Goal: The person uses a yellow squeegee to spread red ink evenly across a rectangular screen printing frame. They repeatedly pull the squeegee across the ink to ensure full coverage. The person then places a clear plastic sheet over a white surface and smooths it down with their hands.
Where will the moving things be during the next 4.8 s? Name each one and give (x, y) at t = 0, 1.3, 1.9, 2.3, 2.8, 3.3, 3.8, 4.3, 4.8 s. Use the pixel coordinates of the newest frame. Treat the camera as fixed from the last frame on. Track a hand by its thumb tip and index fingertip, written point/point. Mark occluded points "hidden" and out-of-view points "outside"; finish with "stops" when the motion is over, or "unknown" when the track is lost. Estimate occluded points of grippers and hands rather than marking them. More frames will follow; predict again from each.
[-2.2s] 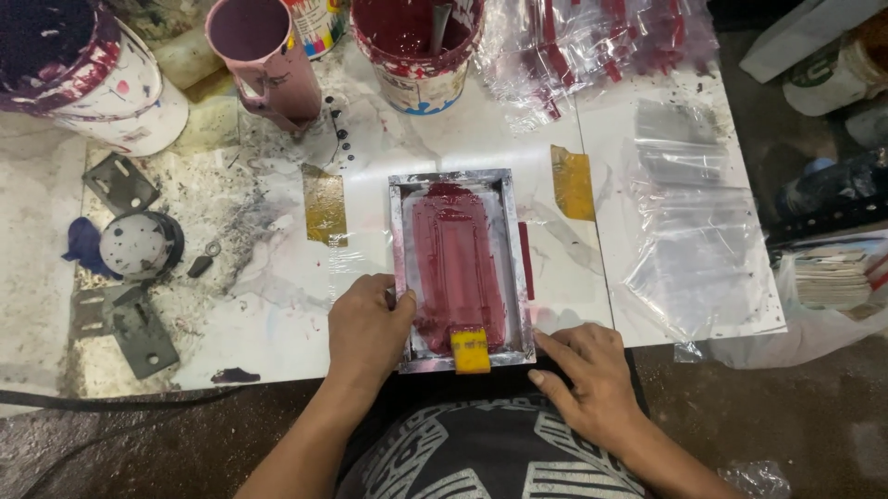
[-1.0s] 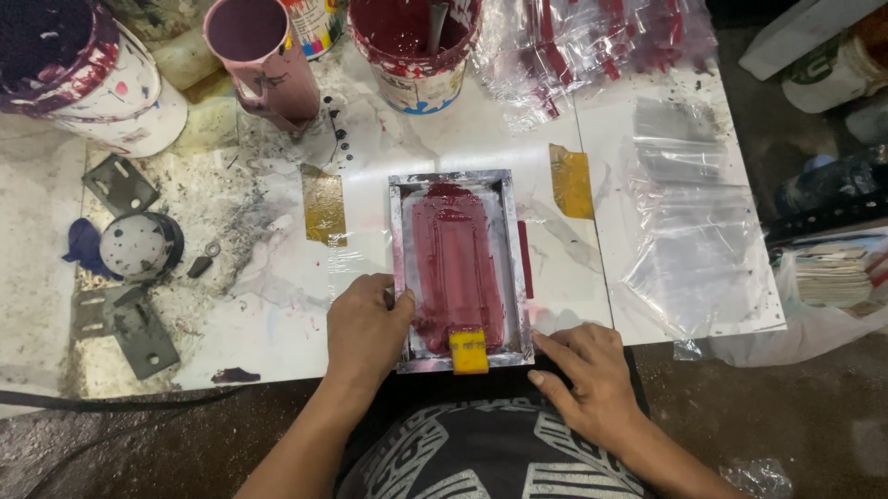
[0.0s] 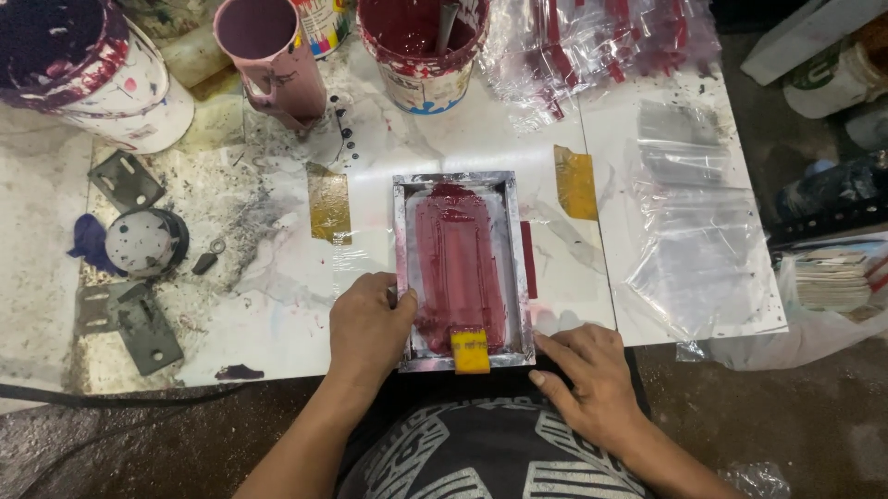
yellow squeegee: (470, 352) (470, 352) (470, 352) (470, 352) (471, 347) (472, 306) (440, 208) (481, 333) (454, 200)
left hand: (408, 295)/(393, 283) (411, 292)/(392, 279) (412, 293)/(400, 252) (426, 319)/(400, 251) (436, 363)/(400, 250) (426, 365)/(400, 262) (428, 362)/(402, 259) (435, 361)/(405, 249) (426, 362)/(400, 259)
right hand: (535, 373)/(536, 337) (530, 366)/(536, 328) (522, 363)/(527, 329) (517, 356)/(522, 332) (467, 386)/(469, 340) (469, 314)/(476, 306) (436, 210)/(444, 212) (487, 344)/(468, 338) (449, 198)/(465, 202)

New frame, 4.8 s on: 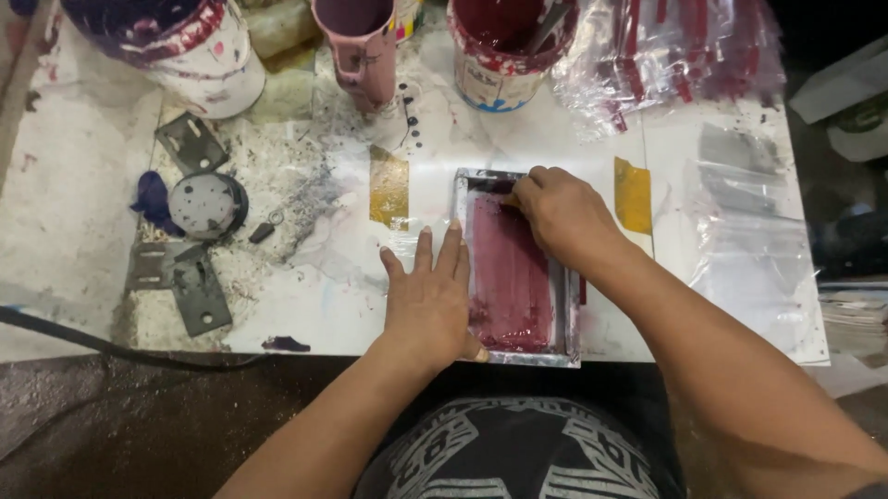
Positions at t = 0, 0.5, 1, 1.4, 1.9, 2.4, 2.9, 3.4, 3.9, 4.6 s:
yellow squeegee: (512, 200) (530, 294) (513, 212) (511, 205) (519, 334) (514, 210) (517, 197) (513, 312) (522, 207) (503, 204)
right hand: (515, 196)/(528, 202) (535, 295)/(535, 292) (517, 210)/(526, 209) (517, 200)/(524, 202) (527, 340)/(516, 330) (518, 208)/(524, 209) (523, 197)/(527, 199) (524, 328)/(514, 314) (529, 208)/(534, 206) (511, 199)/(516, 199)

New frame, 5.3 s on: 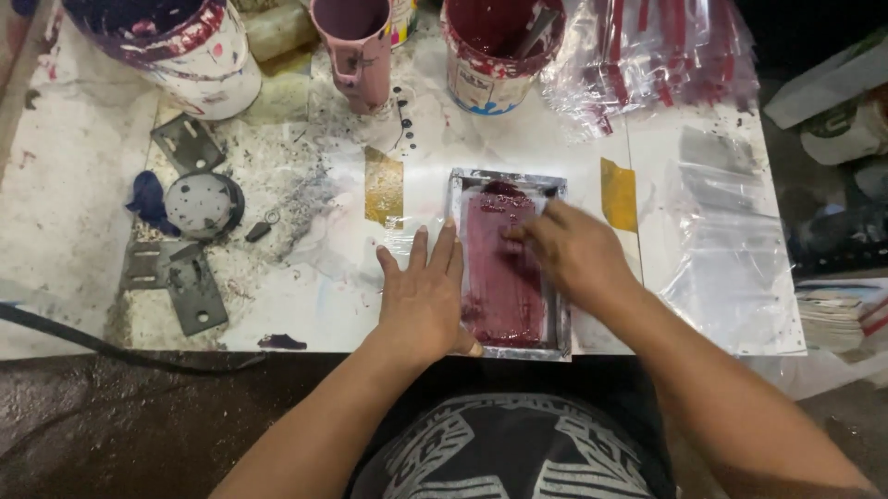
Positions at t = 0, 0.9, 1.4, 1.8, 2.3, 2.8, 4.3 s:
rectangular screen printing frame: (509, 263) (509, 263) (509, 263) (509, 263) (509, 263) (510, 267) (395, 243)
yellow squeegee: (513, 233) (504, 188) (504, 331) (521, 345) (434, 347) stops
left hand: (475, 354)/(456, 249) (474, 353)/(456, 248) (479, 355)/(459, 242) (480, 355)/(459, 240) (457, 269)/(440, 239) (460, 279)/(437, 269) (347, 286)/(325, 282)
right hand: (522, 233)/(524, 229) (509, 190)/(514, 191) (516, 351)/(505, 335) (510, 372)/(516, 341) (636, 306)/(637, 285) (634, 310)/(636, 290) (630, 305)/(631, 296)

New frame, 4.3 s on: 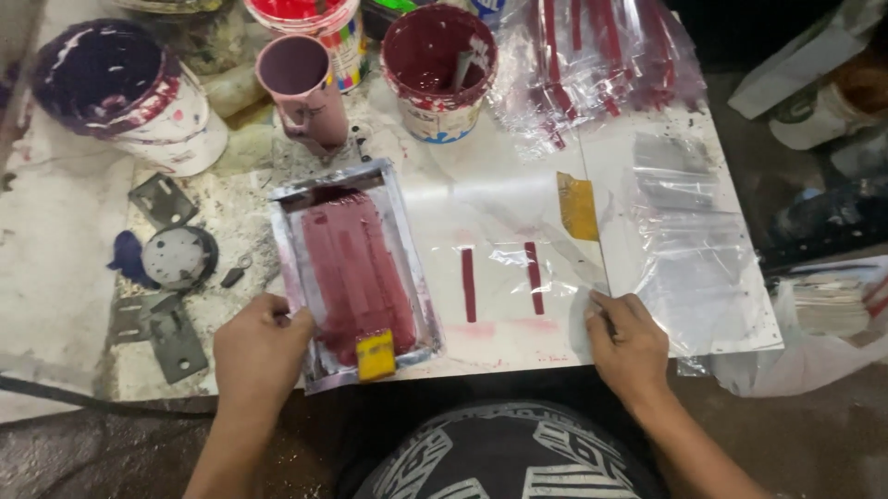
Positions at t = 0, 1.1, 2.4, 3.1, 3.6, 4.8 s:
rectangular screen printing frame: (352, 273) (405, 298) (372, 298) (409, 290) stops
left hand: (310, 319)/(292, 317) (349, 323)/(340, 331) (324, 327)/(310, 333) (354, 317)/(345, 317) stops
right hand: (592, 309)/(593, 300) (565, 334)/(565, 312) (564, 333)/(560, 306) (481, 377)/(471, 348) stops

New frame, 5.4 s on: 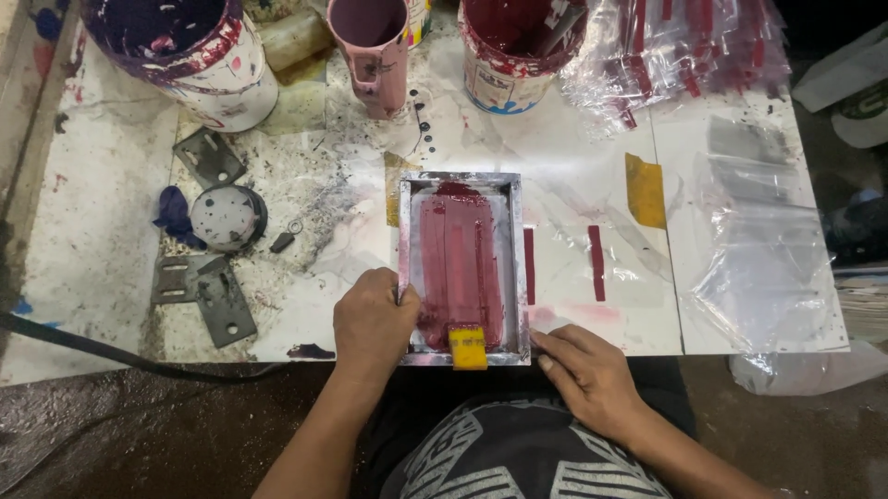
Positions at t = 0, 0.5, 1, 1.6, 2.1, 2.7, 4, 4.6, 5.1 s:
yellow squeegee: (468, 348) (468, 348) (468, 348) (451, 363) (439, 266) (416, 333) (435, 197) (431, 287) (424, 215)
left hand: (401, 291)/(395, 299) (403, 290)/(391, 306) (407, 289)/(396, 296) (433, 343)/(400, 277) (442, 371)/(404, 289) (435, 366)/(405, 291) stops
right hand: (544, 360)/(533, 332) (543, 358)/(531, 331) (542, 357)/(525, 326) (464, 379)/(464, 339) (465, 266)/(468, 254) (466, 336)/(466, 332) (461, 193)/(465, 193) (478, 278)/(474, 275) (456, 211)/(458, 206)

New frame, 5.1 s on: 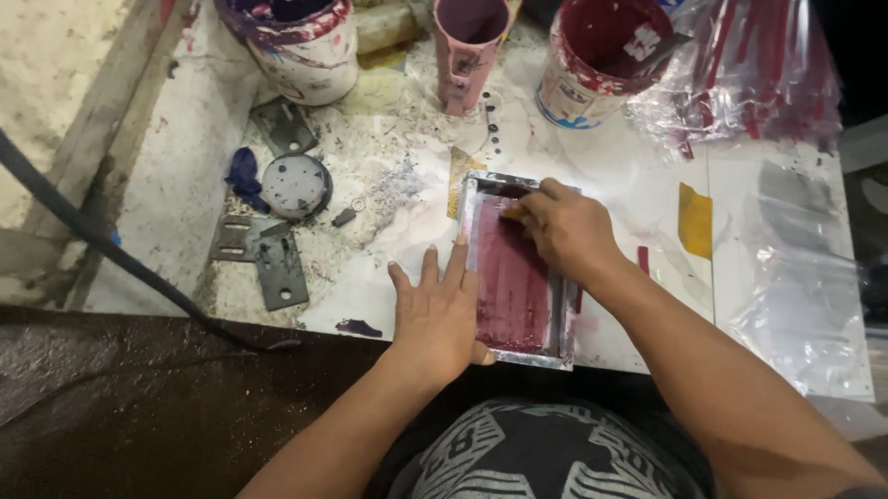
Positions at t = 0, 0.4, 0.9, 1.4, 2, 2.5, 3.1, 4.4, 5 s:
yellow squeegee: (513, 212) (520, 192) (507, 347) (518, 202) (506, 203) (538, 285) (525, 199) (516, 226) (527, 205)
right hand: (521, 215)/(523, 211) (528, 197)/(529, 192) (527, 360)/(517, 351) (524, 207)/(524, 203) (508, 206)/(507, 206) (536, 287)/(533, 278) (532, 200)/(534, 198) (523, 219)/(521, 222) (535, 208)/(536, 204)

